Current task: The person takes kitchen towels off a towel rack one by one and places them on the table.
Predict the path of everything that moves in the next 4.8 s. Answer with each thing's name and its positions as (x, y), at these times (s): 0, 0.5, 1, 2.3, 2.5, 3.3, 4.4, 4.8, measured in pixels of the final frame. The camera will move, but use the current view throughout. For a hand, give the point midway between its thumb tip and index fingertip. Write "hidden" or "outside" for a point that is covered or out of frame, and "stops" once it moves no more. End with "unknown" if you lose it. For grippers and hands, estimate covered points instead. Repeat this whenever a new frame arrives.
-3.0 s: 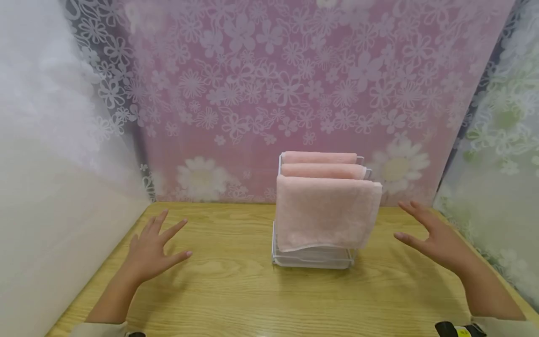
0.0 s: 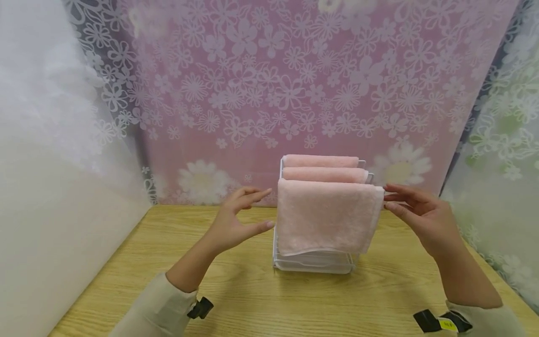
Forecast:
left hand: (277, 207) (287, 200) (291, 192) (308, 188) (311, 190) (328, 195) (336, 189) (336, 188)

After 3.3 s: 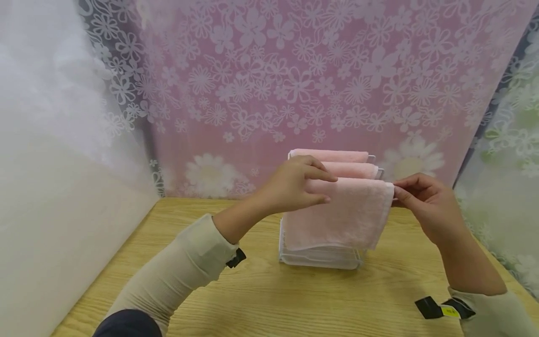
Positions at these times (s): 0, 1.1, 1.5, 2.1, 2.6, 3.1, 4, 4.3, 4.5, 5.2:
pink kitchen towel: (335, 213) (335, 213) (336, 215) (336, 214) (333, 207) (332, 205) (333, 201) (332, 204) (328, 207) (324, 216)
left hand: (337, 191) (346, 185) (346, 184) (344, 186) (341, 181) (341, 178) (342, 173) (340, 180) (336, 189) (322, 208)
right hand: (397, 190) (398, 190) (398, 190) (396, 189) (389, 184) stops

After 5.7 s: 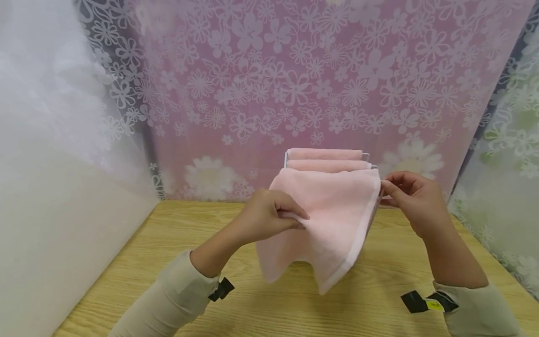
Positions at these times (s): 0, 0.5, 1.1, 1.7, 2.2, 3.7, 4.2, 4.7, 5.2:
pink kitchen towel: (317, 225) (310, 232) (296, 268) (283, 262) (270, 254) (236, 245) (235, 241) (237, 238) (238, 233)
left hand: (311, 223) (306, 231) (302, 243) (292, 235) (279, 227) (243, 219) (242, 215) (244, 210) (246, 203)

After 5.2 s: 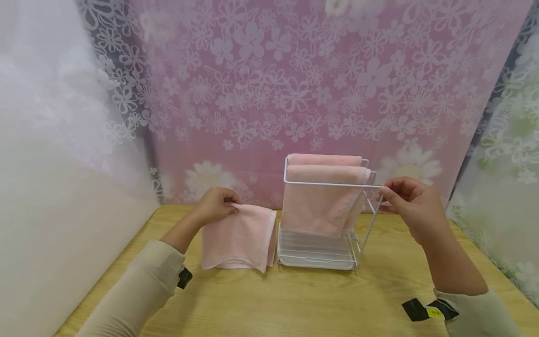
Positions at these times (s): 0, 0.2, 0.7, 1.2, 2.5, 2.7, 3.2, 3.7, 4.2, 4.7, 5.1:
pink kitchen towel: (238, 237) (239, 236) (241, 231) (243, 227) (248, 220) (248, 220) (251, 223) stops
left hand: (246, 207) (246, 207) (248, 203) (248, 200) (252, 199) (253, 198) (254, 196) (260, 193) (267, 187) (272, 183) (277, 179)

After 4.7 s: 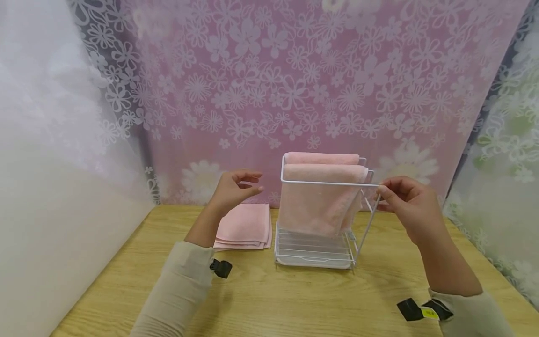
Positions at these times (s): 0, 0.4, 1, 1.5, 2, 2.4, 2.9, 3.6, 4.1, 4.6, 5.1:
left hand: (269, 182) (274, 178) (284, 170) (293, 168) (299, 168) (308, 167) (315, 166) (322, 168) (327, 169) stops

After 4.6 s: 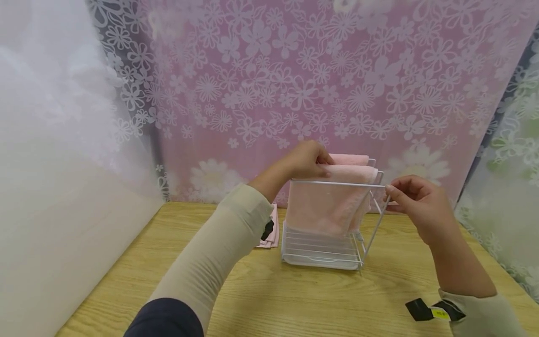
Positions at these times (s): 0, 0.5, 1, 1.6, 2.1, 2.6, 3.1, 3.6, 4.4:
pink kitchen towel: (329, 199) (329, 198) (328, 190) (328, 189) (332, 184) (330, 184) (329, 184) (324, 184) (315, 186)
left hand: (337, 171) (339, 169) (341, 159) (339, 160) (336, 171) (329, 178) (318, 183) (305, 193) (292, 200)

